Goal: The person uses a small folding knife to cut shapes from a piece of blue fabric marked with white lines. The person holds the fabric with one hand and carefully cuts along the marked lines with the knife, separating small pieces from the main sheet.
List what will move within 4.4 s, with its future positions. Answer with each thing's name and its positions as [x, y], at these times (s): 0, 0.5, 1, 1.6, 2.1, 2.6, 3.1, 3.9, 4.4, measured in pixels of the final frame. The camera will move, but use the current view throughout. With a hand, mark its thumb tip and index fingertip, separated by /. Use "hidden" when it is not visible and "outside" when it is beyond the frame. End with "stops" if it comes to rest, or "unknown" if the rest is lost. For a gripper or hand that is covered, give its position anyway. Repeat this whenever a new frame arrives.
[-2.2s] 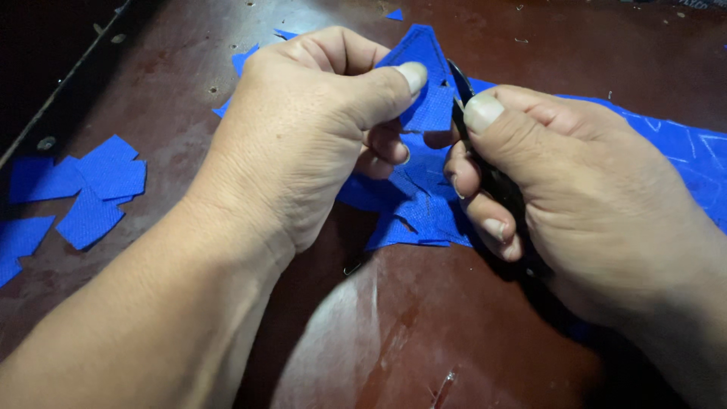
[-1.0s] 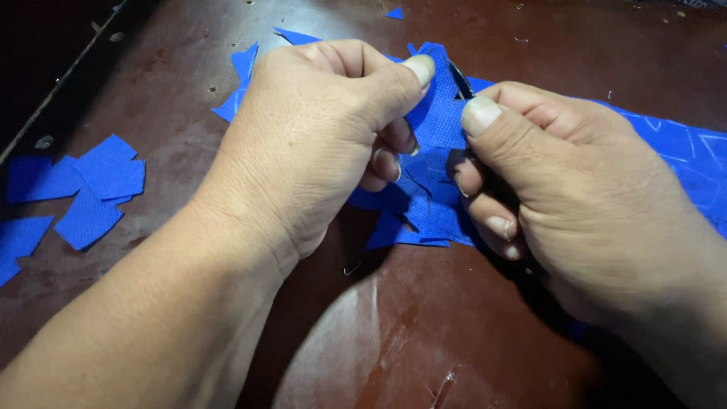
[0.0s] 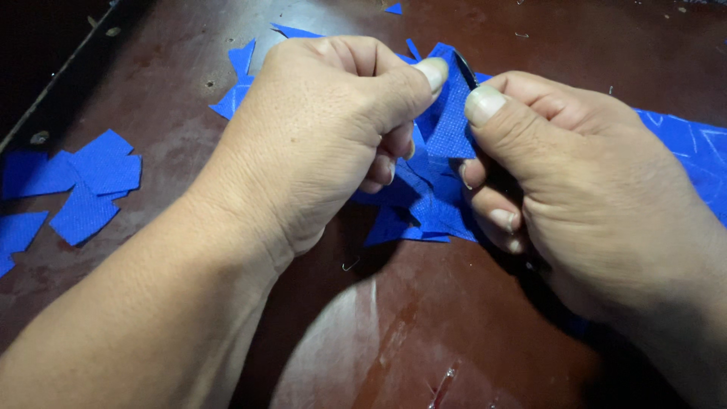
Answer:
black thread snips: [498, 168] [496, 168] [509, 156] [527, 156] [533, 157] [532, 158] [495, 165] [488, 168] [489, 169]
small notched blue fabric piece: [448, 105] [452, 116] [436, 81] [423, 92] [452, 126] [457, 102] [419, 61] [426, 73] [427, 73]
left hand: [448, 59]/[404, 123] [453, 68]/[407, 124] [427, 59]/[401, 85] [423, 55]/[398, 80] [426, 127]/[468, 108] [443, 85]/[416, 98] [399, 42]/[380, 75] [406, 56]/[385, 85] [406, 54]/[385, 83]
right hand: [468, 89]/[466, 139] [466, 89]/[468, 148] [502, 73]/[460, 115] [483, 105]/[463, 94] [518, 53]/[479, 105] [496, 77]/[488, 108] [481, 88]/[430, 123] [470, 91]/[433, 137] [468, 91]/[432, 137]

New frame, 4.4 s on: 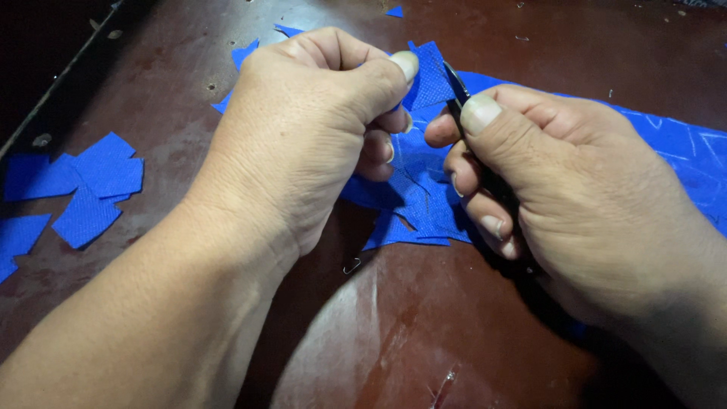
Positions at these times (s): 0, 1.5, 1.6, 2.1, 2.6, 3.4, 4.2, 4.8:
black thread snips: [488, 173] [513, 160] [515, 157] [506, 162] [499, 168] [488, 172] [484, 178] [483, 179]
small notched blue fabric piece: [427, 77] [420, 68] [410, 60] [404, 53] [403, 77] [414, 89] stops
left hand: [406, 59]/[386, 88] [396, 67]/[396, 72] [389, 79]/[389, 47] [397, 63]/[387, 52] [406, 65]/[377, 67] [405, 64]/[396, 80] [408, 60]/[403, 64] [411, 62]/[405, 64]
right hand: [468, 95]/[432, 141] [507, 75]/[458, 110] [508, 60]/[455, 96] [497, 79]/[439, 89] [482, 88]/[433, 122] [469, 98]/[428, 140] [462, 97]/[424, 147] [461, 101]/[428, 146]

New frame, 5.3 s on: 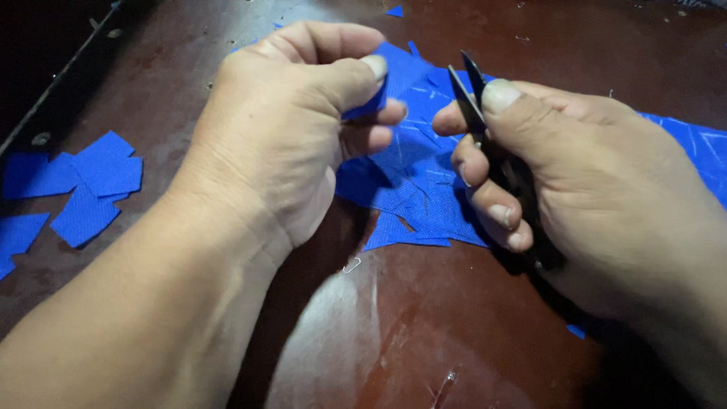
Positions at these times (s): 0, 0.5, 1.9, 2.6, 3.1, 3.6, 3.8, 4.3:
black thread snips: [503, 166] [498, 170] [494, 171] [492, 179] [489, 181] [462, 186] [443, 182] [420, 182]
small notched blue fabric piece: [392, 75] [357, 45] [321, 45] [360, 70] [290, 108] [56, 166] [85, 173] [83, 176]
left hand: [383, 65]/[374, 45] [348, 31]/[352, 26] [316, 70]/[328, 38] [351, 55]/[334, 35] [296, 109]/[281, 103] [24, 157]/[14, 135] [39, 179]/[47, 163] [132, 121]/[59, 12]
right hand: [481, 81]/[441, 123] [481, 94]/[437, 124] [481, 96]/[434, 126] [471, 102]/[421, 131] [473, 105]/[424, 133] [456, 136]/[405, 126] [440, 166]/[408, 128] [400, 208]/[384, 134]

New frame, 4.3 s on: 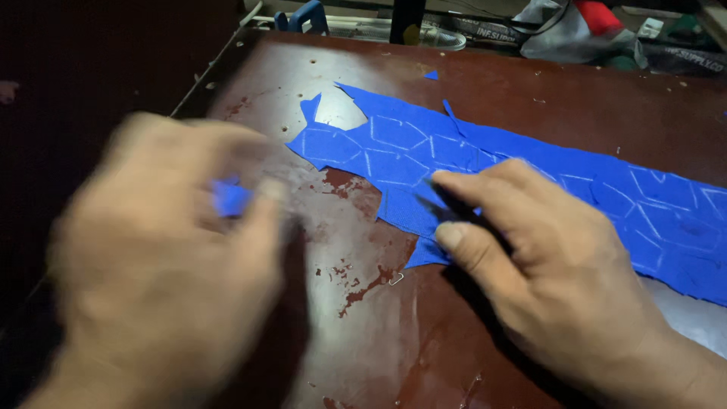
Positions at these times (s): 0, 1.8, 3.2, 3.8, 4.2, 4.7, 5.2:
black thread snips: [460, 214] [448, 218] [568, 200] [527, 140] [531, 149] [544, 187] [621, 209]
long blue fabric sheet with white markings: [557, 182] [557, 182] [526, 198] [504, 200] [509, 174] [525, 210] [557, 223]
left hand: [269, 161]/[241, 94] [464, 135]/[451, 173] [355, 148]/[342, 146] [374, 152]/[358, 134] [374, 202]/[361, 182] [373, 205]/[380, 188] [382, 194]/[384, 181]
right hand: [445, 232]/[434, 178] [666, 68]/[633, 41] [545, 203]/[519, 183] [521, 128]/[494, 167] [527, 130]/[508, 156] [547, 180]/[530, 186] [630, 157]/[588, 167]

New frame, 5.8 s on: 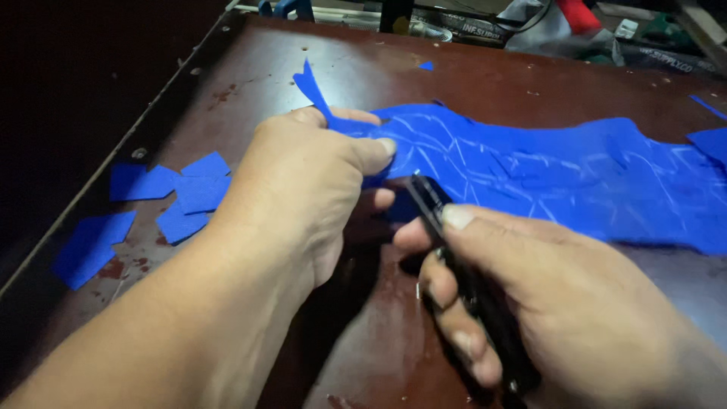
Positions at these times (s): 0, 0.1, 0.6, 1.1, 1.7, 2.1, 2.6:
black thread snips: [471, 284] [483, 266] [465, 265] [460, 243] [460, 243] [458, 243] [463, 247]
long blue fabric sheet with white markings: [534, 176] [532, 164] [519, 167] [508, 158] [498, 161] [508, 152] [512, 148]
left hand: [392, 144]/[381, 122] [400, 144]/[381, 124] [413, 141]/[386, 142] [415, 153]/[398, 158] [420, 158]/[400, 168] [418, 154]/[399, 153] [420, 154]/[399, 158]
right hand: [497, 157]/[447, 169] [482, 157]/[435, 172] [461, 171]/[423, 197] [456, 171]/[417, 209] [450, 171]/[415, 206] [448, 175]/[415, 209] [445, 179]/[416, 211]

